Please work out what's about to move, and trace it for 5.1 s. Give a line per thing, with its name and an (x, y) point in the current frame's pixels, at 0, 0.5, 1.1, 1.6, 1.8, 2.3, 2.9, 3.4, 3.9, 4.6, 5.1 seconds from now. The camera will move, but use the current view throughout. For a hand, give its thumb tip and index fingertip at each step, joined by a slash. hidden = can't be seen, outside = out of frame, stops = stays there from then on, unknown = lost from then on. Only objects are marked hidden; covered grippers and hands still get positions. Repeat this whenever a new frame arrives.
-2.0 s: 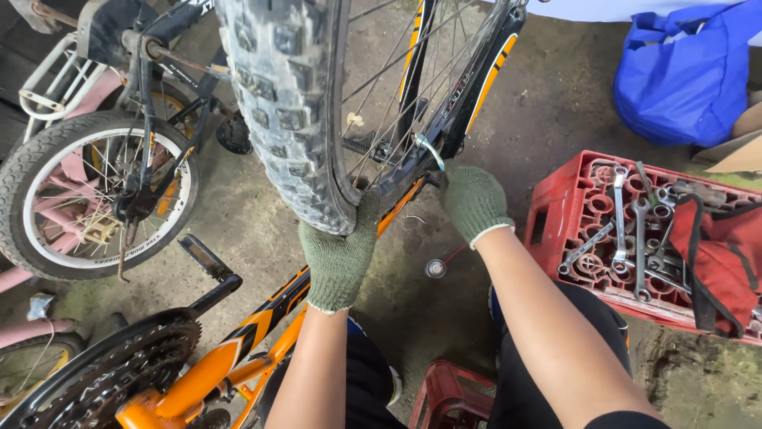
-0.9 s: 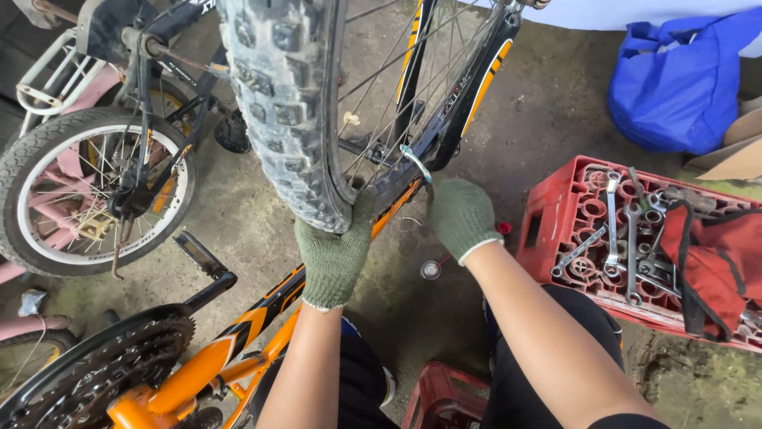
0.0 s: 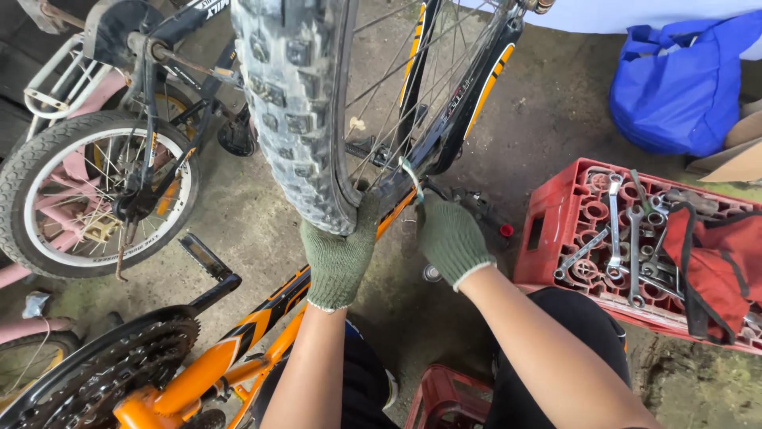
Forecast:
teal and white toothbrush: (414, 179) (410, 192) (411, 196) (426, 184) (406, 199) (421, 187) (398, 210) (412, 195) (408, 197) (413, 191) (392, 212)
mountain bike wheel with knobby tire and black rim: (333, 110) (327, 108) (334, 111) (323, 107) (318, 107) (319, 109) (319, 109) (317, 109) (319, 107) (318, 107) (326, 108)
right hand: (395, 205)/(412, 203) (412, 231)/(423, 218) (400, 226)/(400, 236) (405, 216)/(414, 223) (389, 229)/(390, 243) (408, 215)/(407, 220) (383, 247)/(380, 247) (399, 216)/(394, 233) (393, 215)/(392, 236) (392, 217)/(388, 230) (372, 247)/(374, 257)

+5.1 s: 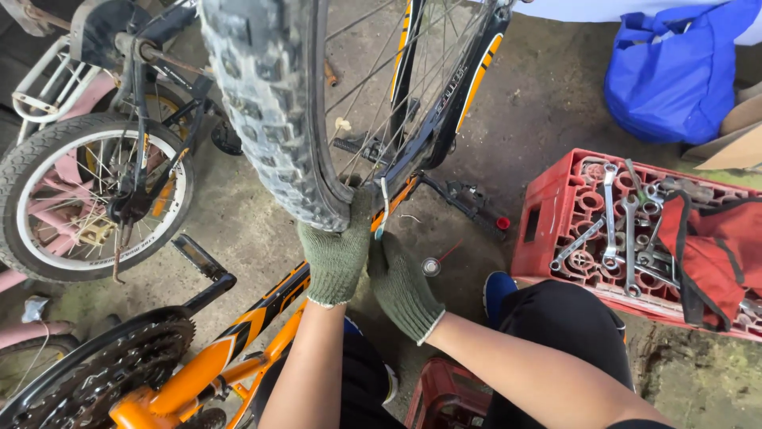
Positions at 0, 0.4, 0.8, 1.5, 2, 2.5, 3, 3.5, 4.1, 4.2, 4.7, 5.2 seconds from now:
teal and white toothbrush: (386, 209) (387, 209) (388, 206) (399, 198) (395, 174) (410, 171) (400, 174) (400, 173) (399, 173) (405, 169) (410, 168) (402, 173)
mountain bike wheel with knobby tire and black rim: (313, 105) (318, 108) (313, 109) (317, 110) (313, 110) (317, 116) (301, 104) (293, 95) (292, 95) (291, 95) (286, 93) (297, 102)
left hand: (364, 195)/(357, 187) (366, 197)/(355, 184) (363, 195)/(354, 183) (358, 199)/(345, 182) (360, 197)/(349, 183) (358, 199)/(347, 181) (379, 206)/(343, 179) (359, 195)/(341, 167) (364, 196)/(357, 181) (362, 195)/(355, 182) (364, 196)/(356, 182) (368, 199)/(358, 182)
right hand: (366, 244)/(369, 254) (370, 240)/(372, 260) (373, 244)/(375, 246) (397, 235)/(419, 255) (402, 195)/(411, 190) (424, 197)/(423, 181) (421, 198)/(418, 190) (417, 197)/(415, 193) (412, 193)/(409, 187) (419, 187)/(417, 185) (426, 186)/(427, 187) (422, 195)/(421, 189)

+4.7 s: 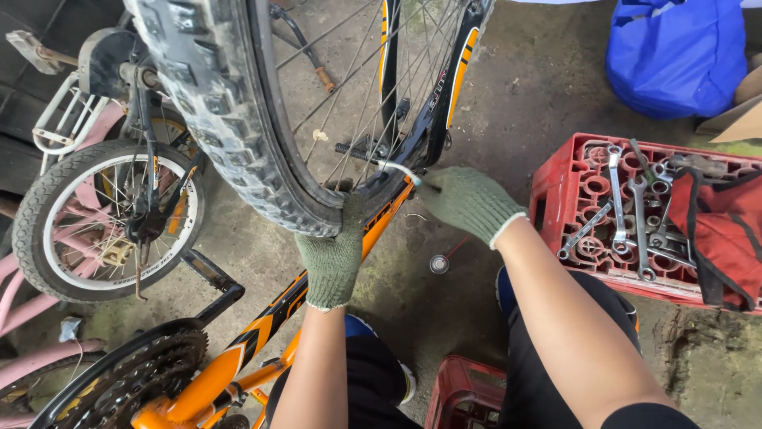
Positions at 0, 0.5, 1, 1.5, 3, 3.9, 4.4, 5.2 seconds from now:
teal and white toothbrush: (405, 170) (396, 175) (385, 174) (385, 181) (394, 177) (400, 178) (395, 185) (407, 181)
mountain bike wheel with knobby tire and black rim: (273, 107) (285, 116) (296, 120) (309, 118) (292, 115) (282, 116) (277, 114) (274, 116)
left hand: (356, 202)/(348, 188) (361, 204)/(351, 188) (360, 197)/(355, 195) (382, 202)/(350, 189) (381, 201)/(342, 181) (359, 201)/(351, 190) stops
right hand: (421, 187)/(423, 187) (417, 196)/(417, 190) (399, 203)/(408, 201) (397, 203)/(411, 204) (403, 219)/(412, 206) (407, 202)/(417, 194) (407, 217)/(413, 205) (417, 208)/(419, 196)

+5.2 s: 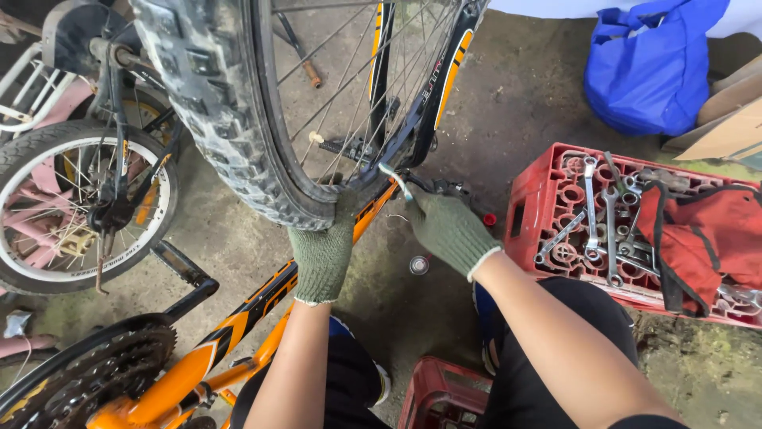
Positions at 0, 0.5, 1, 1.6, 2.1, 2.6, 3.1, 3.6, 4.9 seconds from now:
teal and white toothbrush: (399, 180) (377, 188) (385, 181) (392, 183) (420, 173) (396, 182) (382, 184) stops
mountain bike wheel with knobby tire and black rim: (269, 105) (280, 111) (277, 114) (280, 111) (282, 112) (276, 110) (263, 50) (253, 49) (270, 110)
left hand: (349, 196)/(343, 192) (353, 201)/(344, 188) (366, 202)/(329, 181) (357, 195)/(345, 189) (358, 195)/(348, 187) (357, 200)/(345, 183) (309, 206)/(245, 162) (305, 221)/(241, 164) (338, 202)/(330, 186)
right hand: (408, 208)/(410, 196) (379, 224)/(383, 231) (382, 214)/(390, 230) (393, 217)/(388, 224) (410, 203)/(400, 211) (390, 216)/(378, 223) (385, 218)/(375, 226) (386, 219)/(381, 223) (396, 222)/(395, 212)

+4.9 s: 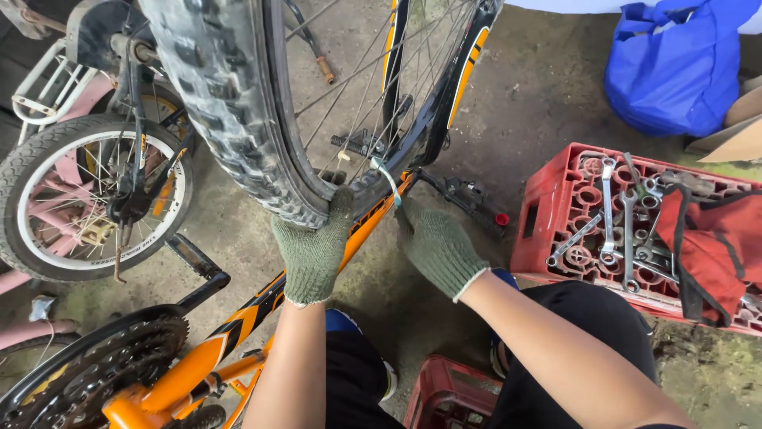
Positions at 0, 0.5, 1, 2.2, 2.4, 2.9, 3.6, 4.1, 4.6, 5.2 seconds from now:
teal and white toothbrush: (392, 182) (403, 174) (394, 170) (396, 173) (408, 171) (404, 200) (400, 189) (388, 196) (389, 198) (401, 181)
mountain bike wheel with knobby tire and black rim: (281, 105) (283, 105) (274, 98) (299, 106) (302, 106) (299, 111) (298, 109) (287, 107) (275, 104) (278, 105)
left hand: (346, 197)/(339, 181) (347, 197)/(338, 183) (348, 198)/(341, 179) (351, 199)/(345, 184) (363, 198)/(330, 179) (346, 205)/(340, 189) (354, 194)/(347, 181) stops
right hand: (404, 218)/(403, 209) (416, 201)/(420, 198) (410, 197)/(411, 189) (412, 204)/(414, 192) (423, 204)/(426, 191) (409, 226)/(405, 195) (379, 215)/(371, 228) (365, 223)/(368, 236) (380, 225)/(368, 246) (392, 207)/(389, 218)

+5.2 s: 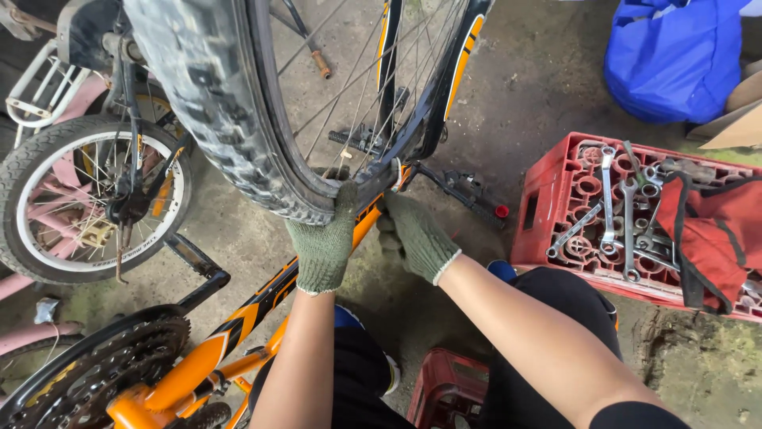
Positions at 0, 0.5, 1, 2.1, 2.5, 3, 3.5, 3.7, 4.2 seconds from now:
teal and white toothbrush: (399, 176) (394, 186) (386, 195) (380, 191) (385, 186) (428, 169) (402, 155) (393, 162) (389, 171)
mountain bike wheel with knobby tire and black rim: (270, 102) (270, 100) (274, 101) (274, 100) (283, 104) (289, 113) (289, 114) (288, 110) (306, 112)
right hand: (389, 203)/(387, 214) (378, 211)/(385, 223) (376, 230)/(390, 244) (366, 225)/(368, 247) (387, 233)/(398, 223) (451, 191)/(457, 186) (410, 182)/(412, 164) (396, 199)/(401, 178) (406, 216)/(418, 194)

